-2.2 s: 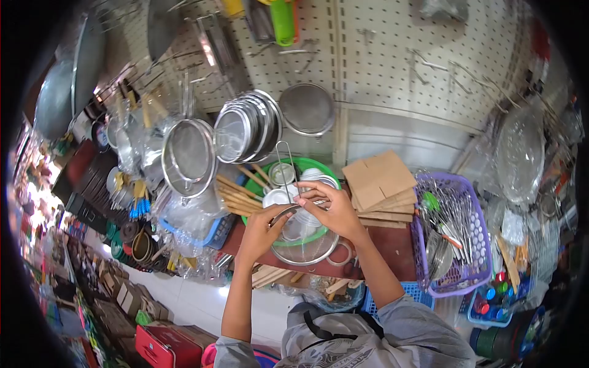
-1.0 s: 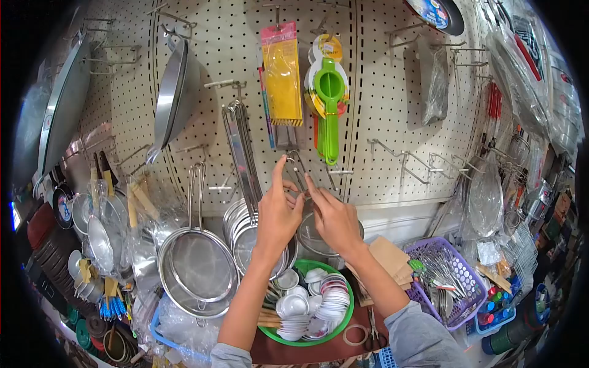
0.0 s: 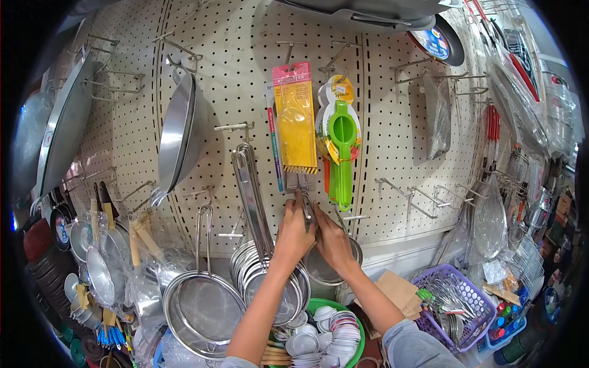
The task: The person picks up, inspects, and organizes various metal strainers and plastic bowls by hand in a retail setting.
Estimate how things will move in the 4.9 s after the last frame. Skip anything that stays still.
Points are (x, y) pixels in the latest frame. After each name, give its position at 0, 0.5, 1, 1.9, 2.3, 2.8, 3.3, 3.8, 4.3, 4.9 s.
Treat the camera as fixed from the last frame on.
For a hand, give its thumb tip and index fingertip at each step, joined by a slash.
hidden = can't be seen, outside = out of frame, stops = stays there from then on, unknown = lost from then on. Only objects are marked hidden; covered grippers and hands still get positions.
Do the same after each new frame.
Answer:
metal mesh strainer with wire handle: hidden hidden hidden (466, 328) (462, 326) (459, 322) (461, 319) (479, 302) (434, 322) (361, 361)
left hand: (309, 224)/(295, 188) (309, 228)/(298, 194) (331, 256)/(324, 238) (459, 324)/(459, 320) (456, 323)/(459, 314) (455, 318)/(455, 309) (456, 320)/(462, 306) (462, 296)/(467, 290) (417, 315)/(414, 310) (338, 355)/(341, 343)
right hand: (319, 234)/(317, 202) (319, 232)/(317, 204) (329, 270)/(326, 244) (465, 328)/(465, 319) (460, 331)/(465, 318) (455, 329)/(456, 311) (458, 326)/(461, 309) (487, 304)/(486, 292) (440, 307)/(436, 301) (363, 342)/(355, 332)

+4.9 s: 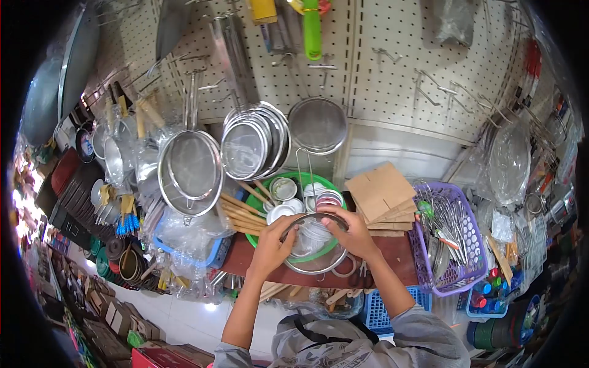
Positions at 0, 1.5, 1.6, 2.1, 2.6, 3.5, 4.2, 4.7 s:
metal mesh strainer with wire handle: (315, 243) (313, 129) (314, 126) (319, 125) stops
left hand: (296, 229)/(301, 215) (285, 87)/(271, 51) (287, 85)/(274, 50) (288, 82)/(278, 48) (292, 87)/(280, 52) (313, 129)/(315, 113) (409, 245)/(411, 240) (440, 266)/(445, 259)
right hand: (323, 220)/(319, 207) (305, 104)/(293, 65) (306, 103)/(295, 63) (309, 101)/(301, 61) (307, 97)/(300, 65) (320, 146)/(319, 127) (407, 256)/(412, 242) (445, 279)/(449, 270)

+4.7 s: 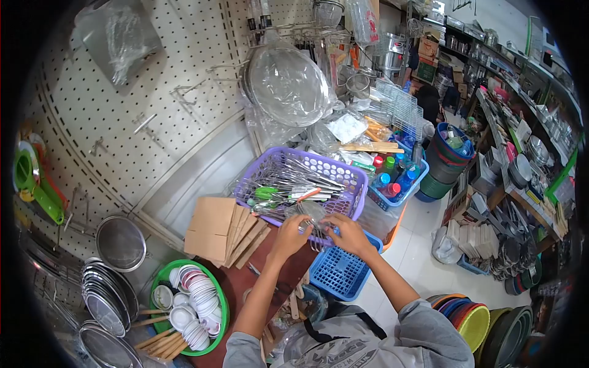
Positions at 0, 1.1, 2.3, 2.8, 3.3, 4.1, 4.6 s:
metal mesh strainer with wire handle: (313, 216) (313, 209) (304, 194) (269, 242) (240, 302) (189, 319) (129, 286)
left hand: (310, 228)/(309, 218) (305, 212)/(303, 193) (287, 194)/(283, 185) (251, 239)/(245, 228) (217, 299)/(214, 292) (169, 321)/(158, 309) (80, 274)/(55, 260)
right hand: (328, 231)/(323, 221) (321, 219)/(307, 197) (318, 177)/(310, 169) (281, 224)/(268, 214) (225, 286)/(218, 281) (149, 300)/(136, 289) (93, 276)/(79, 261)

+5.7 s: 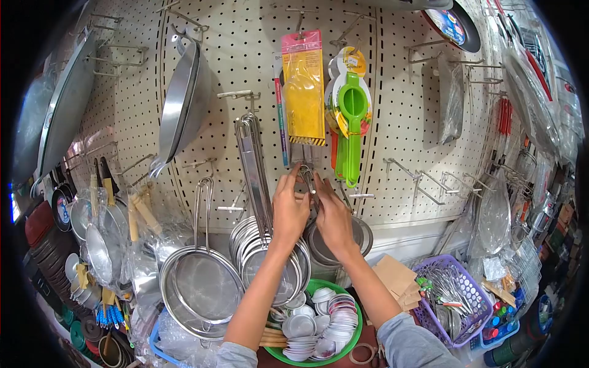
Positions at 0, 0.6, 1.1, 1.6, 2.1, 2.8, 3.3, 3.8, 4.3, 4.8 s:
metal mesh strainer with wire handle: hidden hidden hidden hidden (453, 322) (453, 322) (452, 324) (451, 320) (458, 308) (459, 303)
left hand: (306, 195)/(299, 163) (309, 195)/(303, 161) (313, 199)/(305, 168) (326, 231)/(316, 202) (384, 296)/(383, 286) (454, 328)/(457, 322) (452, 322)/(458, 310) (452, 312)/(456, 304) (455, 299)/(452, 297) (449, 293)/(451, 292)
right hand: (322, 204)/(318, 172) (323, 202)/(320, 171) (322, 205)/(320, 177) (330, 239)/(330, 209) (382, 311)/(380, 292) (464, 329)/(463, 322) (452, 321)/(456, 309) (462, 306)/(453, 308) (472, 302)/(466, 298) (468, 311)/(470, 295)

